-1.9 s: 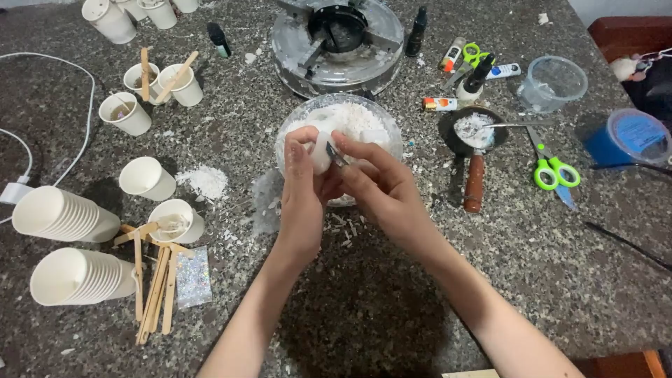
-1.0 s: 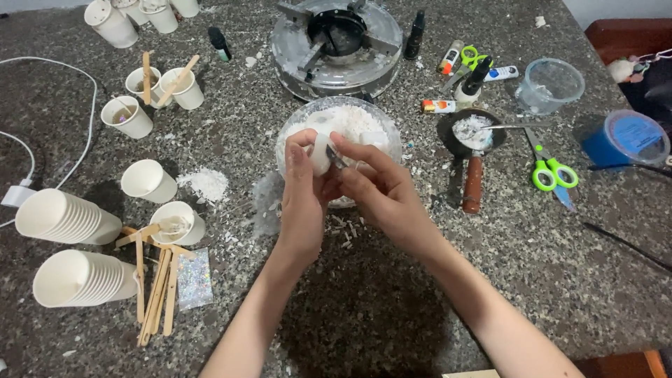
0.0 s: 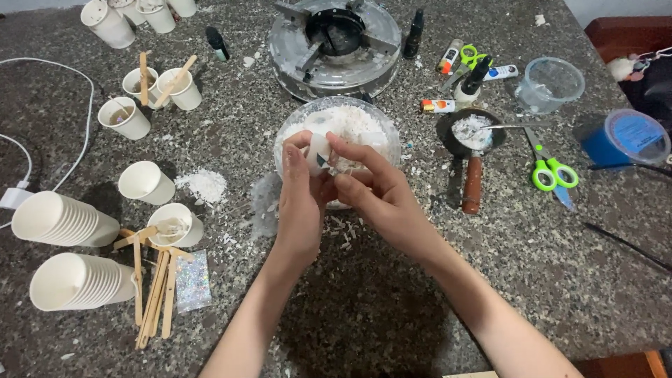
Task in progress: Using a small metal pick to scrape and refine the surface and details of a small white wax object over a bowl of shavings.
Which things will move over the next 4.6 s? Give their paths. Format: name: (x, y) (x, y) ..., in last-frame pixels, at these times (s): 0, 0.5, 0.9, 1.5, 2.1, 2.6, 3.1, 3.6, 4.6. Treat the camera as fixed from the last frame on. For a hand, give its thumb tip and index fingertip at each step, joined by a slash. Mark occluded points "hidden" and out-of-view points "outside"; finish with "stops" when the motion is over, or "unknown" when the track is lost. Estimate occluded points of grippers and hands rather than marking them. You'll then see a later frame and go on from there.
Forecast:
small white wax figure: (318, 152) (287, 144) (272, 146) (295, 103) (308, 111) (315, 121) (320, 130) (321, 131) (325, 133)
small metal blade pick: (327, 165) (341, 144) (320, 175) (348, 134) (340, 116) (339, 143) (336, 144) (343, 139) (345, 140)
left hand: (285, 149)/(320, 144) (293, 142)/(312, 136) (296, 136)/(283, 134) (320, 114)/(286, 90) (328, 132)/(302, 82) (323, 142)/(305, 88) (327, 146)/(324, 105) (331, 146)/(325, 107) (333, 150)/(326, 110)
right hand: (347, 171)/(328, 143) (358, 160)/(342, 134) (340, 179)/(318, 165) (358, 145)/(336, 129) (355, 121)/(339, 101) (342, 146)/(331, 109) (344, 151)/(335, 120) (349, 145)/(336, 125) (348, 148)/(338, 127)

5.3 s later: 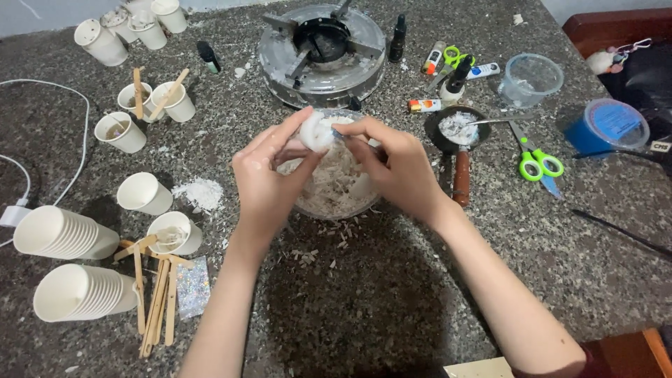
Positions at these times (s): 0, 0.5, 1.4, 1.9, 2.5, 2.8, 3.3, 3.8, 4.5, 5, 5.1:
small white wax figure: (316, 131) (324, 125) (319, 135) (317, 135) (309, 139) stops
small metal blade pick: (338, 134) (332, 141) (329, 142) (337, 134) (315, 143) (317, 140) (340, 127) (307, 151) (318, 138) (321, 135) (337, 121)
left hand: (321, 150)/(308, 110) (323, 149)/(303, 106) (328, 151)/(316, 122) (327, 147)/(312, 122) (323, 148)/(310, 129) (325, 147)/(312, 134) (327, 147)/(309, 136) stops
right hand: (347, 139)/(332, 128) (341, 151)/(336, 109) (339, 148)/(333, 127) (345, 141)/(331, 122) (331, 151)/(322, 152) (333, 147)/(324, 149) (350, 136)/(341, 132) (324, 157)/(312, 155) (336, 147)/(324, 143) (341, 147)/(331, 144) (353, 135)/(342, 128)

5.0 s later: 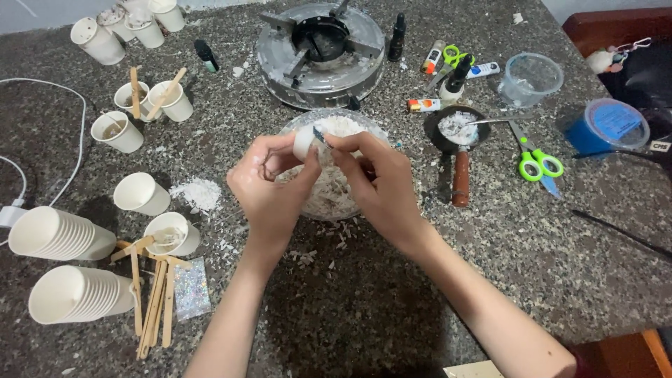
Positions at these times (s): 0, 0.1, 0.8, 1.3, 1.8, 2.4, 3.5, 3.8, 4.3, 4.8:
small metal blade pick: (319, 135) (335, 122) (305, 153) (310, 147) (329, 132) (331, 132) (332, 130) (311, 153) (306, 159) (313, 151)
right hand: (339, 148)/(329, 145) (352, 136)/(340, 129) (324, 159)/(312, 160) (330, 155)/(318, 151) (343, 143)/(337, 138) (345, 145)/(336, 138) (345, 146)/(335, 138) (328, 159)/(314, 156) (323, 163)/(309, 159) (331, 156)/(319, 153)

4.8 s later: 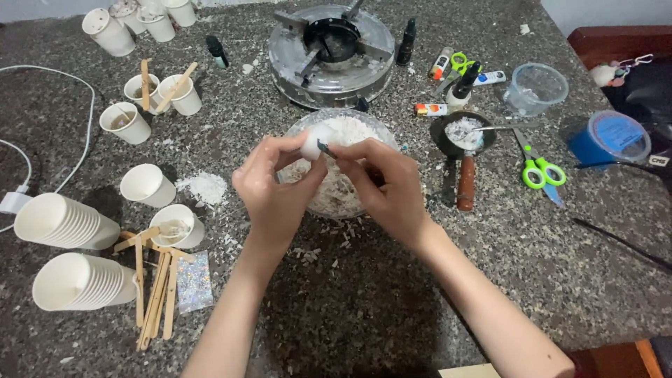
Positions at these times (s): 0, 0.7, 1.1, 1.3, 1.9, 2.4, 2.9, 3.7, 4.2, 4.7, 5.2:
small metal blade pick: (324, 149) (320, 153) (316, 155) (320, 151) (326, 146) (342, 126) (333, 139) (355, 125) (329, 143) (320, 152) (328, 147)
left hand: (324, 151)/(307, 139) (338, 152)/(311, 138) (335, 147)/(309, 135) (332, 149)/(310, 136) (328, 153)/(308, 139) (325, 152)/(301, 140) (334, 154)/(315, 140) stops
right hand: (342, 155)/(331, 151) (334, 166)/(325, 155) (336, 161)/(324, 153) (339, 157)/(325, 151) (344, 156)/(333, 151) (357, 140)/(344, 133) (354, 147)/(339, 144) (369, 138)/(358, 129) (349, 152)/(338, 148) (341, 157)/(327, 153) (345, 155)/(332, 149)

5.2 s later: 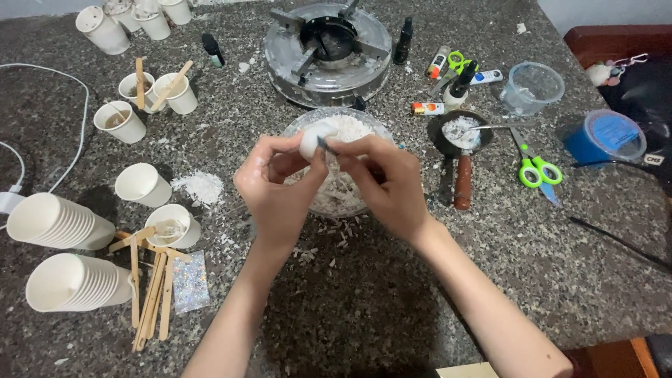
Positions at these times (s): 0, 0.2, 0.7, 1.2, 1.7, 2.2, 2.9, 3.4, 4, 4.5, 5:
small metal blade pick: (324, 145) (316, 152) (323, 145) (328, 138) (327, 141) (326, 142) (310, 157) (311, 153) (314, 151) (314, 149) (321, 142)
right hand: (342, 153)/(328, 148) (334, 159)/(322, 154) (345, 152)/(332, 146) (348, 148)/(335, 143) (344, 153)/(331, 145) (348, 150)/(333, 145) (330, 167)/(317, 157) (334, 160)/(322, 154) (334, 158)/(322, 151) (335, 158)/(321, 150) (341, 158)/(330, 149)

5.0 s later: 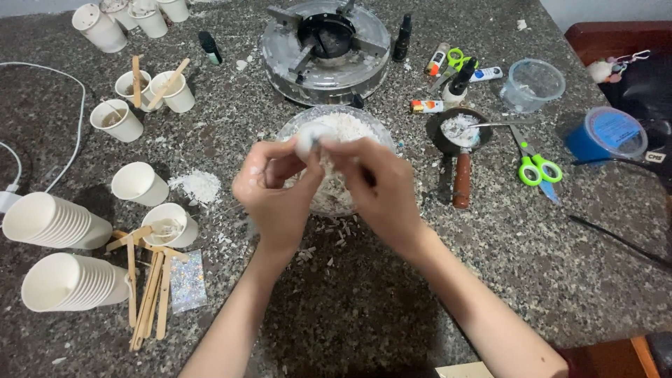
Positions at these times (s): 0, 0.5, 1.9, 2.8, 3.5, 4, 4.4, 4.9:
small white wax figure: (310, 141) (305, 132) (281, 153) stops
small metal blade pick: (317, 142) (346, 121) (300, 167) (299, 171) (316, 152) (313, 158) (304, 167) (302, 167)
left hand: (321, 153)/(301, 146) (317, 141)/(296, 120) (262, 139)/(289, 143) (270, 145)/(298, 150) (268, 141)/(296, 146) (263, 142)/(296, 147) (269, 147)/(296, 154) (267, 147)/(297, 151)
right hand: (338, 157)/(326, 149) (358, 135)/(348, 121) (321, 173)/(311, 171) (318, 175)/(310, 173) (332, 159)/(320, 155) (330, 164)/(319, 159) (321, 172)/(312, 165) (322, 172)/(310, 163)

